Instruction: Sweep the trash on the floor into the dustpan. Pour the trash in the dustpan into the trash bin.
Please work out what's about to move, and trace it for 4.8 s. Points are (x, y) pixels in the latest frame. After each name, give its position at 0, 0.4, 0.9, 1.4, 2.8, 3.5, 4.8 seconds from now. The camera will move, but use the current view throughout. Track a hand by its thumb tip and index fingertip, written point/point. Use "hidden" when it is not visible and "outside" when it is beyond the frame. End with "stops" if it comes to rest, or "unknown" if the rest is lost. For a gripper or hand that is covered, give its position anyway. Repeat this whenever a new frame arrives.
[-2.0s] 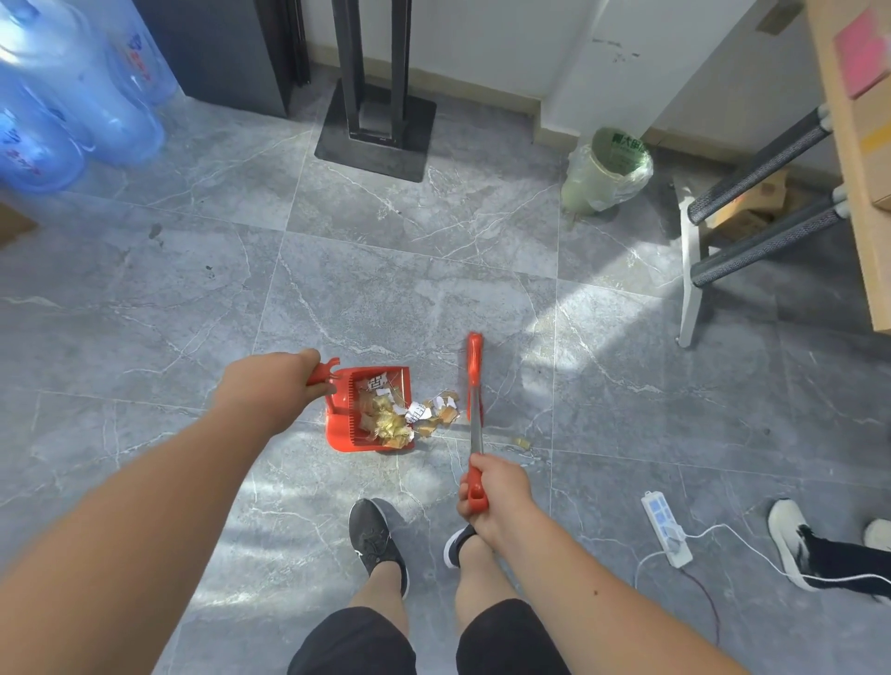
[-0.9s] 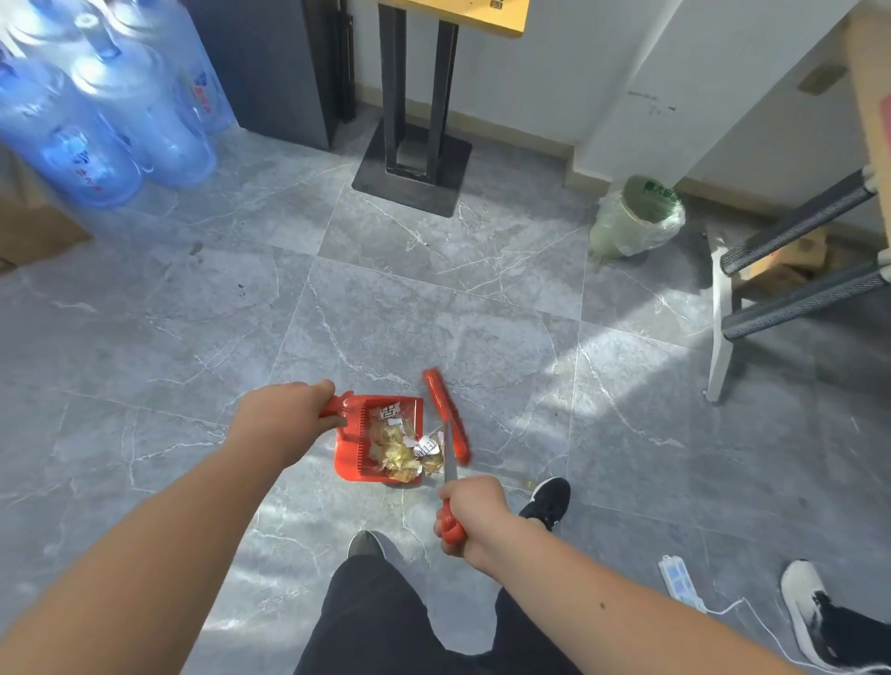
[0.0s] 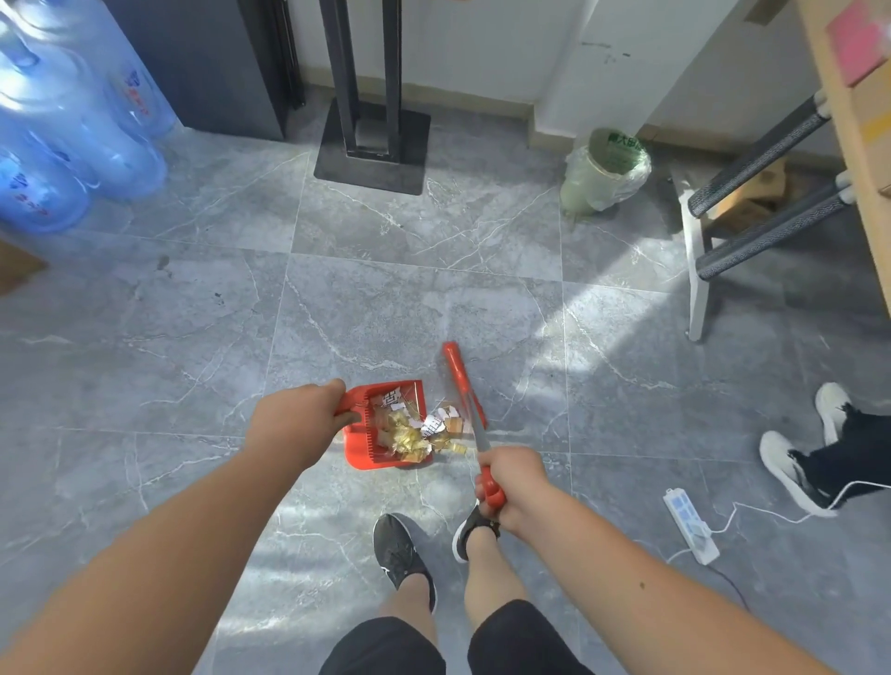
red broom with metal handle: (471, 406) (476, 440) (410, 457) (409, 469) (642, 314) (771, 197) outside
red long-handled dustpan: (383, 425) (380, 432) (371, 438) (371, 446) (564, 308) (713, 189) outside
pile of wrappers and paper scraps: (416, 431) (414, 438) (381, 442) (375, 454) (585, 309) (749, 179) outside
left hand: (362, 405)/(328, 409) (343, 420)/(309, 423) (349, 414)/(316, 415) (344, 419)/(310, 421) (522, 233)/(490, 238) (681, 96)/(663, 95) outside
right hand: (484, 472)/(477, 468) (476, 503)/(465, 488) (413, 523)/(419, 526) (424, 554)/(423, 551) (656, 364)/(656, 347) (779, 230)/(797, 216) outside

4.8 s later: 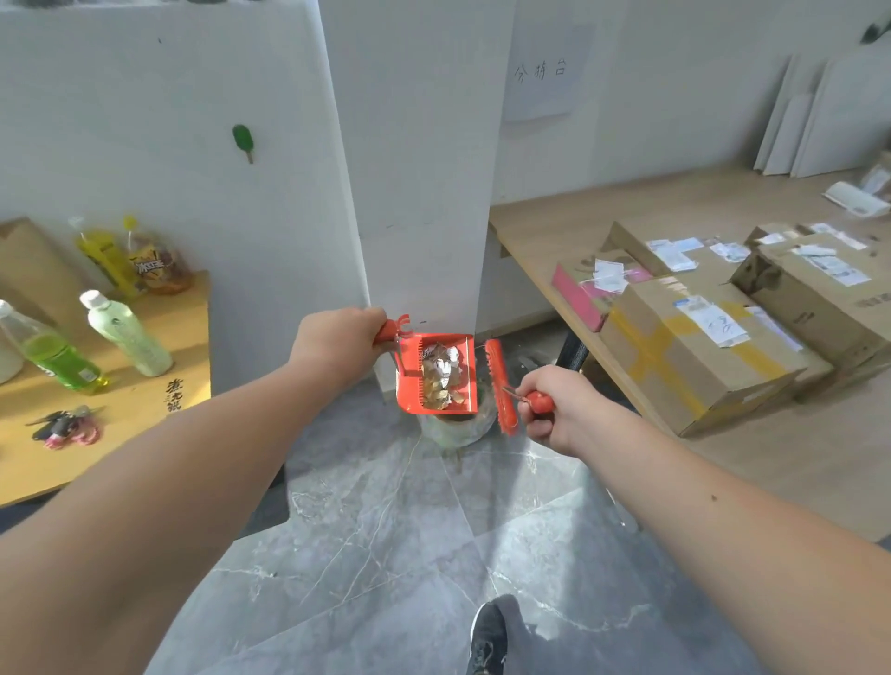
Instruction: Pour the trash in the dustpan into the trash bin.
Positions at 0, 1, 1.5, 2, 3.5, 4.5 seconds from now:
red broom with metal handle: (504, 391) (488, 341) (486, 352) (492, 352) (493, 346) (498, 357)
red long-handled dustpan: (434, 374) (438, 325) (441, 325) (445, 321) (445, 313) (451, 325)
pile of wrappers and paper scraps: (443, 376) (441, 329) (446, 329) (456, 334) (459, 409) (459, 409)
left hand: (403, 334)/(369, 336) (413, 322)/(414, 319) (413, 335)/(423, 337) (418, 337)/(428, 339) (407, 317)/(420, 315) (415, 321)/(424, 324)
right hand: (523, 403)/(530, 387) (495, 377)/(502, 366) (486, 390)/(492, 378) (490, 395)/(494, 384) (494, 391)/(500, 379) (499, 398)/(503, 385)

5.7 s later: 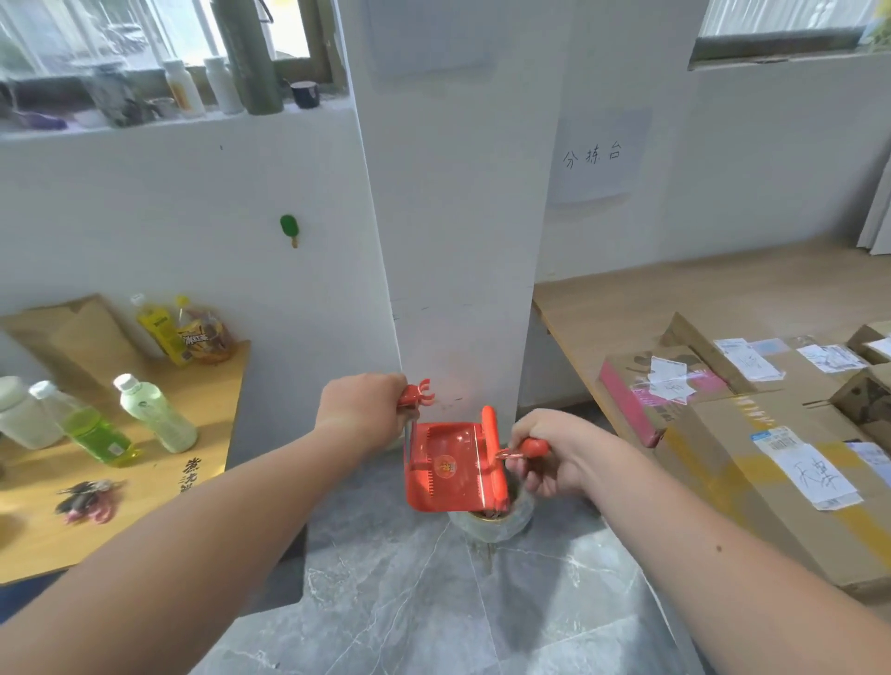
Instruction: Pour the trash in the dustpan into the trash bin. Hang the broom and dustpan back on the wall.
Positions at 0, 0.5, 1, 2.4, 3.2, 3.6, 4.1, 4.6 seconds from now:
red broom with metal handle: (496, 457) (410, 418) (269, 347) (263, 227) (248, 252) (277, 277) (301, 302) (302, 309)
red long-handled dustpan: (445, 465) (374, 472) (267, 461) (282, 319) (260, 329) (297, 334) (309, 348) (314, 354)
left hand: (419, 400)/(397, 398) (351, 375)/(330, 378) (277, 326)/(238, 335) (277, 240)/(245, 248) (277, 258)/(246, 261) (296, 278)/(277, 291) (314, 304)/(296, 315) (315, 316)/(298, 325)
right hand: (511, 453)/(512, 452) (409, 375)/(411, 380) (232, 244)/(270, 278) (224, 129)/(247, 174) (238, 167)/(246, 195) (260, 213)/(269, 232) (286, 250)/(291, 267) (291, 263)/(296, 278)

